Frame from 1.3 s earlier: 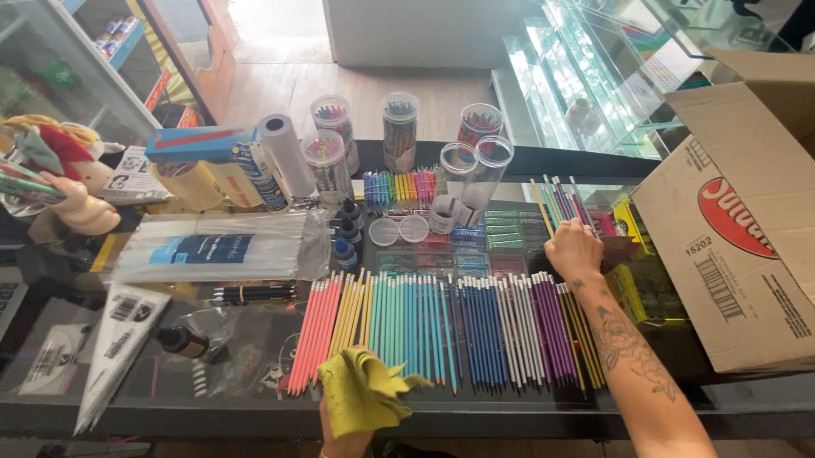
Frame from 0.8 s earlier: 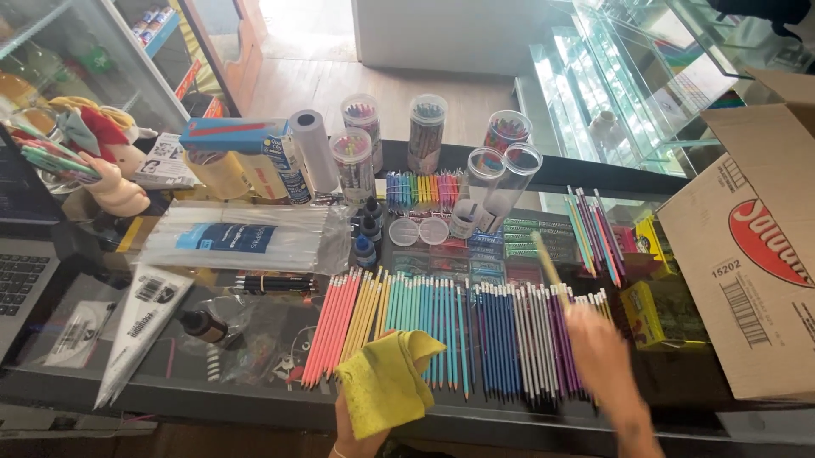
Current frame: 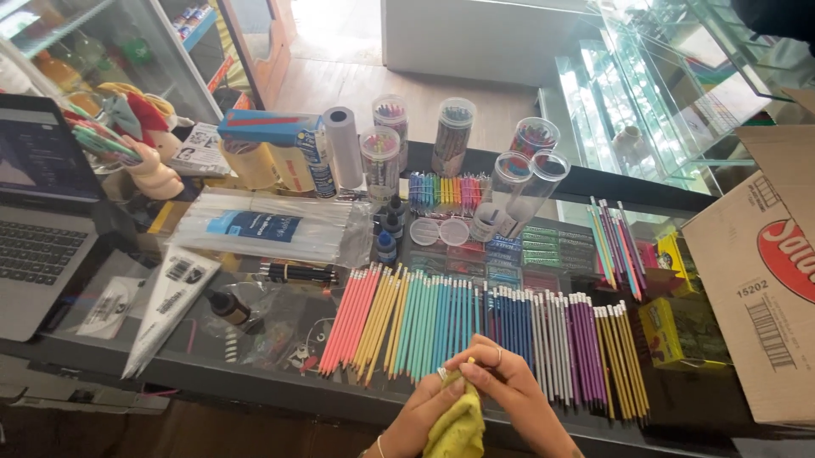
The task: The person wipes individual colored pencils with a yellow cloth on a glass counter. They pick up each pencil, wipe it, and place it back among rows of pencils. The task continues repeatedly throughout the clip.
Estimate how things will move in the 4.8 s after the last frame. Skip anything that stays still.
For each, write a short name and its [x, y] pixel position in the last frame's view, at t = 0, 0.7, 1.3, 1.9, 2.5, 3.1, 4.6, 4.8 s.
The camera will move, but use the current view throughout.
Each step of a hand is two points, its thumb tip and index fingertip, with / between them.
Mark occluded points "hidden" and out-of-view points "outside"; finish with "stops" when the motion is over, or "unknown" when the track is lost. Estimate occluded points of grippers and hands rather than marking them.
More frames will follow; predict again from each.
yellow cloth: [458, 426] [416, 420] [368, 422] [367, 419] [370, 416] [308, 389] [456, 396] [463, 413]
yellow pencil: [512, 300] [440, 321] [392, 322] [391, 323] [391, 323] [391, 323] hidden hidden
left hand: [463, 375]/[472, 389] [416, 382]/[426, 390] [364, 378]/[382, 385] [365, 372]/[380, 355] [372, 367]/[388, 355] [294, 344]/[314, 331] [417, 352]/[457, 350] [430, 361]/[461, 379]
right hand: [467, 361]/[447, 360] [471, 251]/[462, 266] [397, 264]/[402, 277] [414, 281]/[408, 271] [391, 339]/[377, 298] [529, 310]/[537, 278] [461, 447]/[445, 451] unknown

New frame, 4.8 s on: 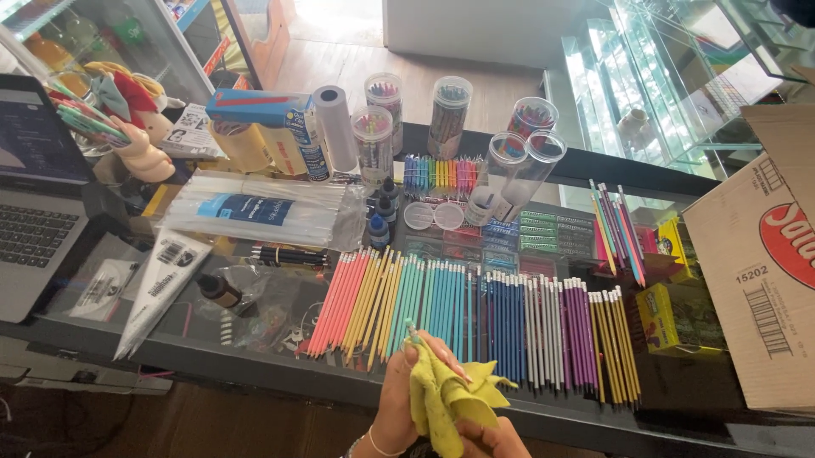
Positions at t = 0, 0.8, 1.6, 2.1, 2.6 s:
yellow cloth: [448, 397] [431, 388] [450, 420] [452, 424] [359, 399]
mint green pencil: [432, 379] [450, 364] [461, 358] [478, 355] [439, 297]
left hand: [416, 346]/[448, 363] [382, 347]/[467, 341] [458, 373]/[473, 391] [464, 382]/[460, 403] [357, 354]/[370, 377]

